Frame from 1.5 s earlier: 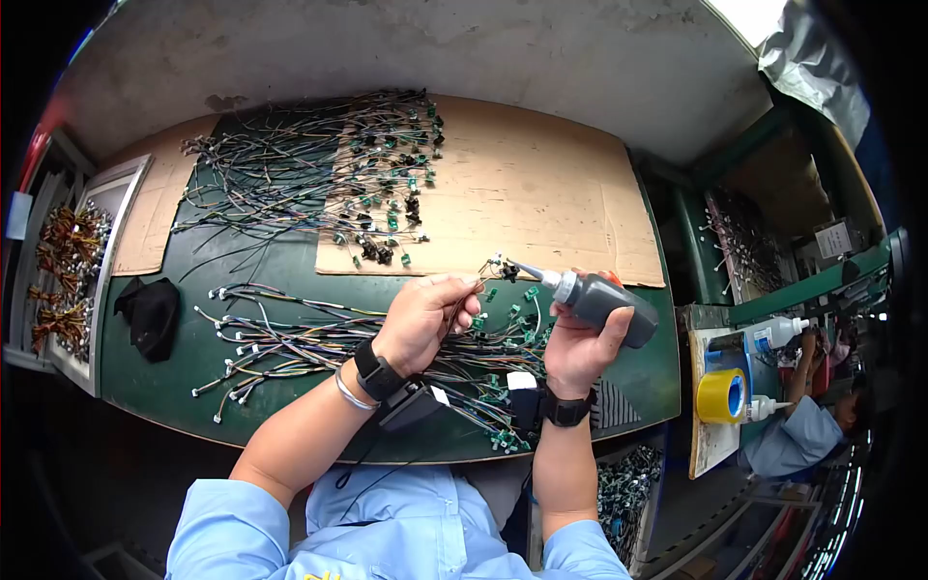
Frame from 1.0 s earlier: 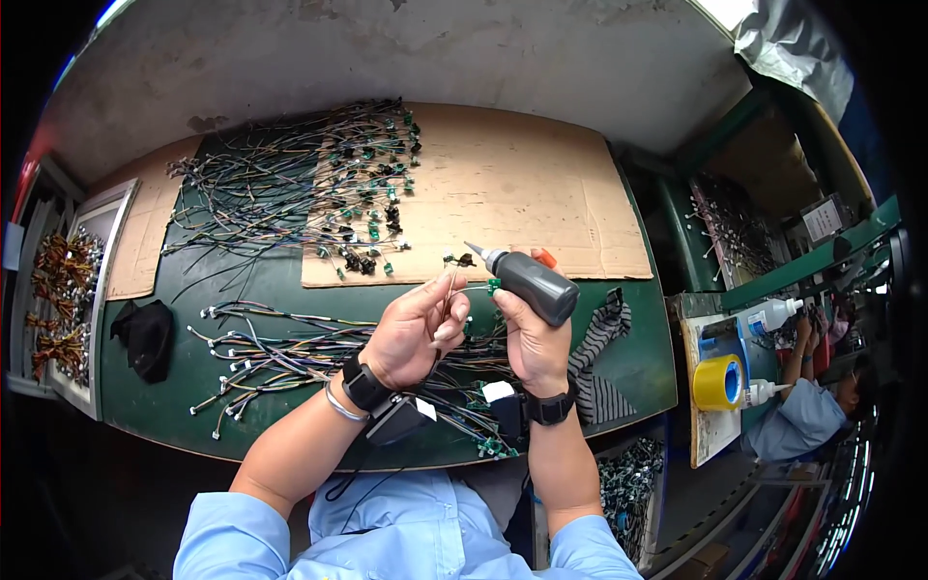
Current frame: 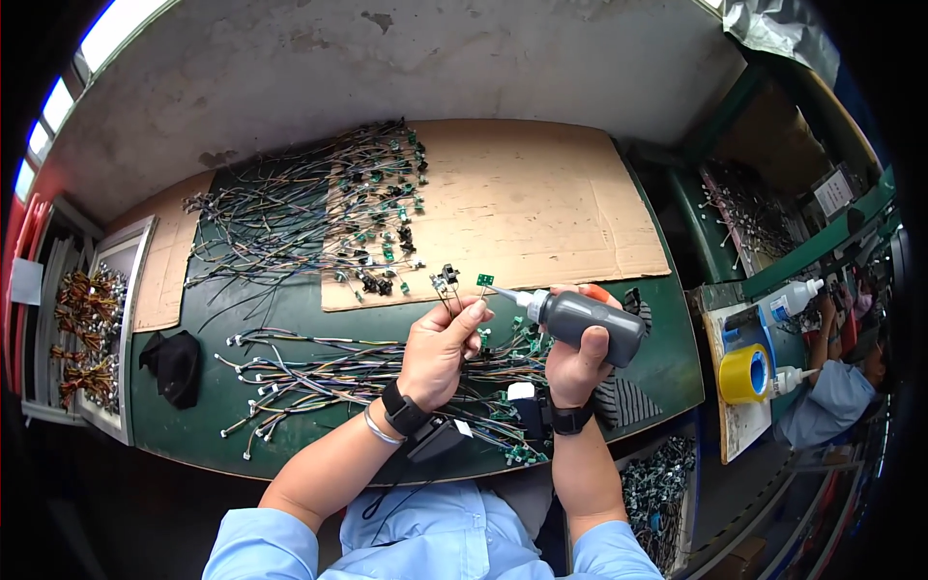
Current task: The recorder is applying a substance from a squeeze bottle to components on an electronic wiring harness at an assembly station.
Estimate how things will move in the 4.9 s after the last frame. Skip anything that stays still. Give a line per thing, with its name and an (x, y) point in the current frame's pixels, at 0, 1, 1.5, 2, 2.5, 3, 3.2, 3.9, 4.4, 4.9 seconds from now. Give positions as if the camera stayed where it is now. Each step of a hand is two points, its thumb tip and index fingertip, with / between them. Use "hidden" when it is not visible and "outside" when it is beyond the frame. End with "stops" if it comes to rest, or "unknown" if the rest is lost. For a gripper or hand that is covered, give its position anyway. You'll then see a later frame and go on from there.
dark squeeze bottle with nozzle: (586, 322) (584, 322) (585, 322) (586, 322) (592, 316) (590, 317) (592, 317) (559, 285) (568, 289) (560, 288)
wiring harness with small green circuit boards: (455, 303) (455, 304) (455, 303) (454, 303) (453, 302) (456, 301) (462, 304) (482, 313) (425, 308) (99, 97)

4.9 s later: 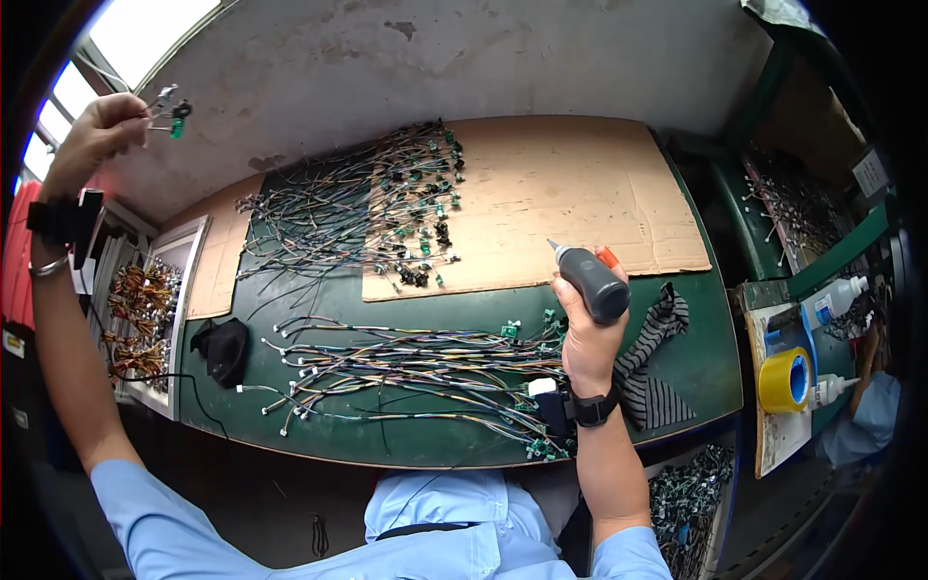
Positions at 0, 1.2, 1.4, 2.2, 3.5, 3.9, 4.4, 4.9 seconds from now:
dark squeeze bottle with nozzle: (592, 283) (609, 286) (630, 280) (644, 282) (581, 282) (579, 284) (573, 285) (571, 290)
wiring harness with small green circuit boards: (151, 116) (435, 215) hidden hidden hidden hidden hidden hidden
left hand: (149, 131)/(152, 129) (440, 217)/(430, 208) (480, 262)/(473, 250) (502, 360)/(498, 350) (527, 316)/(535, 311) (531, 323)/(533, 316) (527, 324)/(539, 326) (527, 328)/(527, 324)
right hand: (561, 284)/(599, 250) (583, 285)/(615, 256) (628, 273)/(630, 255) (672, 278)/(643, 269) (557, 295)/(585, 248) (554, 298)/(581, 250) (552, 303)/(572, 252) (542, 307)/(568, 255)

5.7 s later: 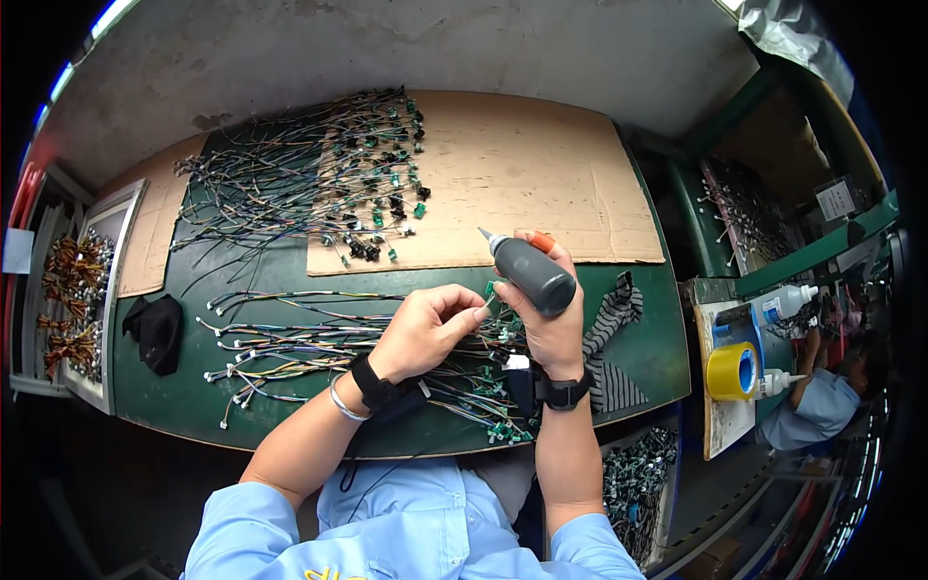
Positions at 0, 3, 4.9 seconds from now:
dark squeeze bottle with nozzle: (532, 274) (571, 295) (568, 295)
right hand: (499, 291)/(530, 238) (578, 296)/(574, 260) (580, 292)/(572, 261)

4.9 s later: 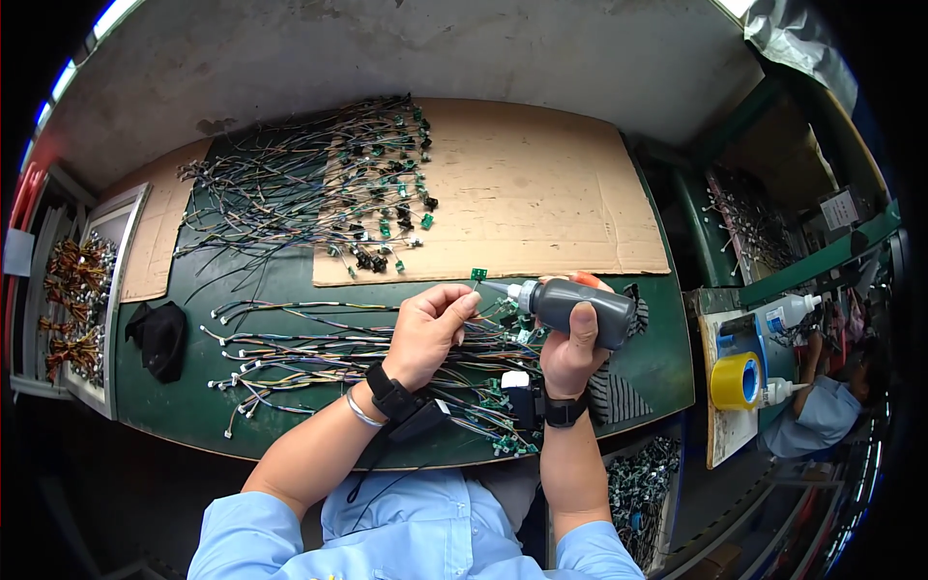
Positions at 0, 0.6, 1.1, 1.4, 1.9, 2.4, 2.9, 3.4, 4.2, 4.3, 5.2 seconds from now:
dark squeeze bottle with nozzle: (577, 309) (585, 307) (588, 300) (596, 294) (591, 290) (544, 283) (537, 283) (551, 283) (546, 284) (562, 286) (577, 316)
wiring harness with small green circuit boards: hidden (466, 290) (454, 302) (434, 292) (449, 297) (464, 297) (464, 300) (491, 312) (474, 302) (474, 301) hidden
right hand: (589, 307)/(581, 275) (611, 306)/(586, 272) (622, 307)/(590, 267) (639, 299)/(596, 262) (625, 289)/(592, 257) (516, 292)/(544, 251) (505, 299)/(543, 251) (520, 295)/(559, 249) (525, 292)/(558, 250) (535, 287)/(575, 254) (584, 317)/(581, 279)

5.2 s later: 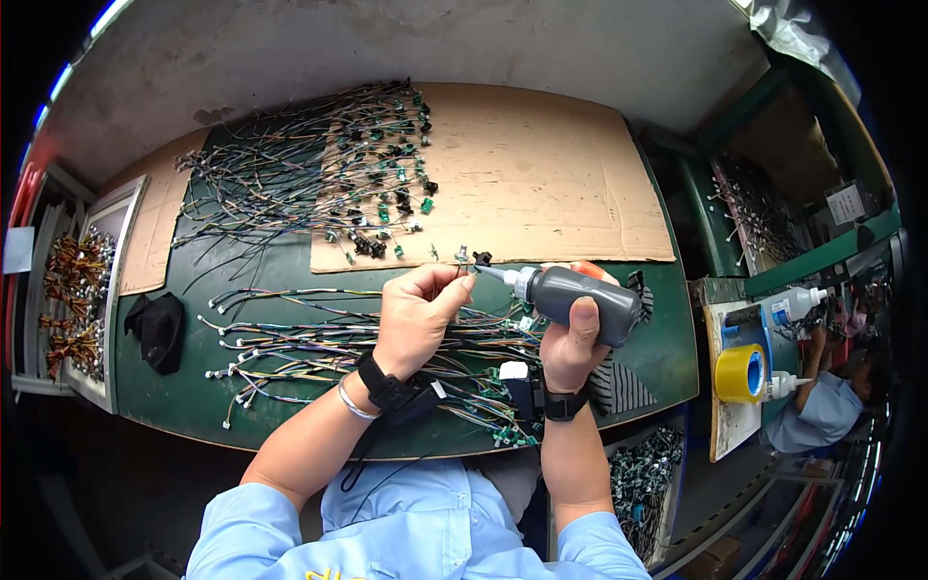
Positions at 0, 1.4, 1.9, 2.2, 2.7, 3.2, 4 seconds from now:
dark squeeze bottle with nozzle: (580, 302) (581, 303) (580, 303) (585, 303) (586, 304) (589, 305) (577, 264)
wiring harness with small green circuit boards: hidden (461, 270) (460, 270) (460, 270) (462, 271) (472, 280) (487, 296)
right hand: (588, 303)/(584, 264) (588, 303)/(587, 265) (589, 304)/(588, 266) (591, 305)/(590, 266) (595, 304)/(592, 269) (596, 304)/(594, 268) (572, 265)/(575, 232)

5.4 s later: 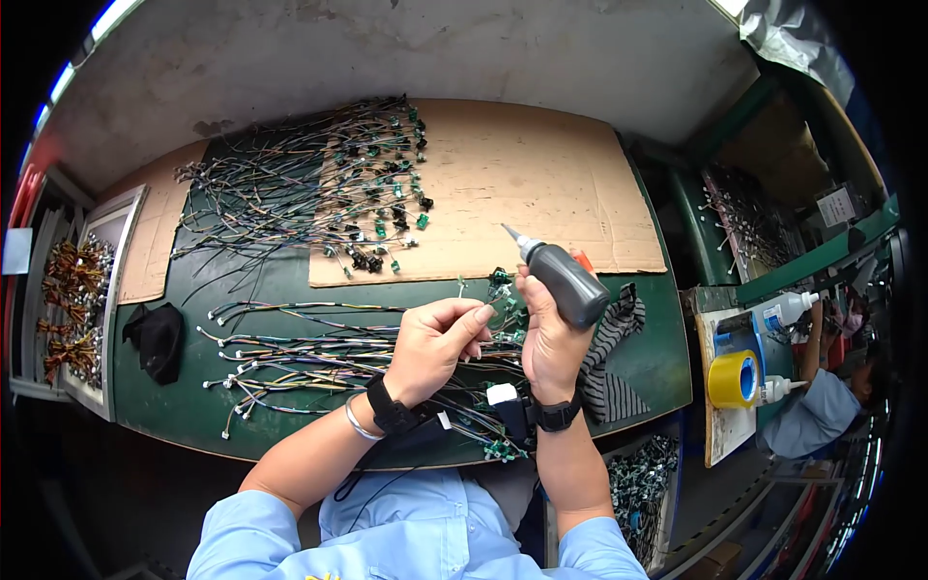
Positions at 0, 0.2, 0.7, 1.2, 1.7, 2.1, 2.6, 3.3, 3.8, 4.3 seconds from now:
dark squeeze bottle with nozzle: (564, 281) (597, 319) (585, 316) (586, 316) (587, 316) (588, 315) (589, 315) (584, 312) (565, 279) (558, 281)
wiring harness with small green circuit boards: (489, 302) (457, 276) (462, 279) (464, 282) (465, 282) (464, 280) (461, 279) (461, 278) (457, 293) (483, 303)
left hand: (484, 310)/(491, 315) (458, 288)/(466, 290) (462, 289)/(470, 291) (463, 291)/(471, 293) (463, 292)/(471, 294) (464, 291)/(471, 291) (462, 289)/(471, 297) (458, 288)/(469, 298) (448, 293)/(452, 314) (481, 318)/(482, 318)
right hand: (535, 283)/(568, 252) (603, 322)/(607, 276) (604, 328)/(589, 276) (605, 327)/(590, 278) (608, 324)/(592, 278) (610, 322)/(592, 277) (615, 324)/(592, 279) (618, 317)/(586, 275) (559, 276)/(570, 249) (534, 286)/(561, 245)

